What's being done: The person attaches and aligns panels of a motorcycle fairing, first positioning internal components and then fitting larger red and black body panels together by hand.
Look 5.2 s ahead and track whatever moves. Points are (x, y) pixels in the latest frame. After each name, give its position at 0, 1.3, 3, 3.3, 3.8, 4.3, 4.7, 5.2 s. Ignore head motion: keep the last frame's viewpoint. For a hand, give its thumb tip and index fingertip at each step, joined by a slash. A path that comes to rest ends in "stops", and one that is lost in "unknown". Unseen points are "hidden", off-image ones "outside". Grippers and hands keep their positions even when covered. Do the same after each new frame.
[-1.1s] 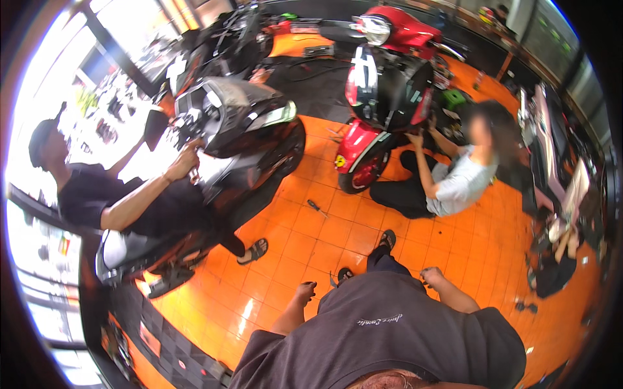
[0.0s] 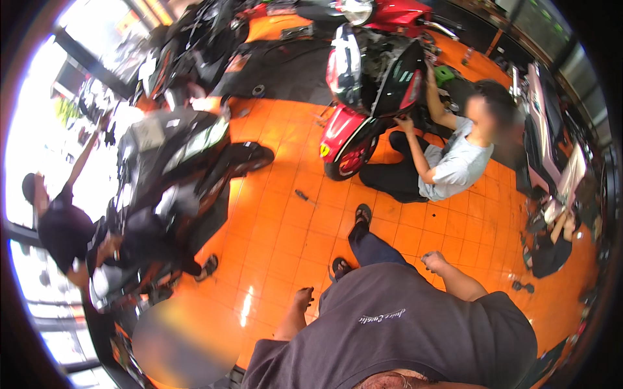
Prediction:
left hand: (312, 287)/(312, 289) (297, 210)/(295, 213) (266, 184)/(266, 187) (256, 219)/(257, 215) (265, 183)/(265, 187) (325, 58)/(318, 62) (354, 52)/(327, 49) (351, 58)/(327, 47)
right hand: (421, 259)/(424, 260) (410, 212)/(412, 219) (361, 237)/(362, 245) (360, 225)/(362, 234) (365, 172)/(367, 179) (425, 48)/(429, 47) (404, 48)/(409, 51) (420, 51)/(420, 56)

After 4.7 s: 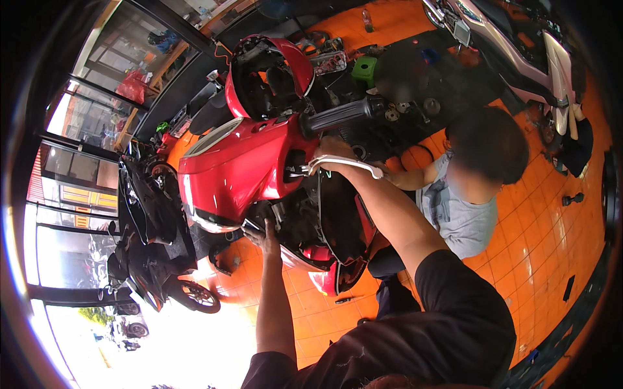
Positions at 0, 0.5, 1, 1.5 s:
red and black front fairing: (316, 226) (319, 227) (321, 227) (321, 211)
right hand: (312, 164)/(320, 152) (333, 151)/(338, 150) (331, 153)/(333, 149) (368, 233)/(378, 212)

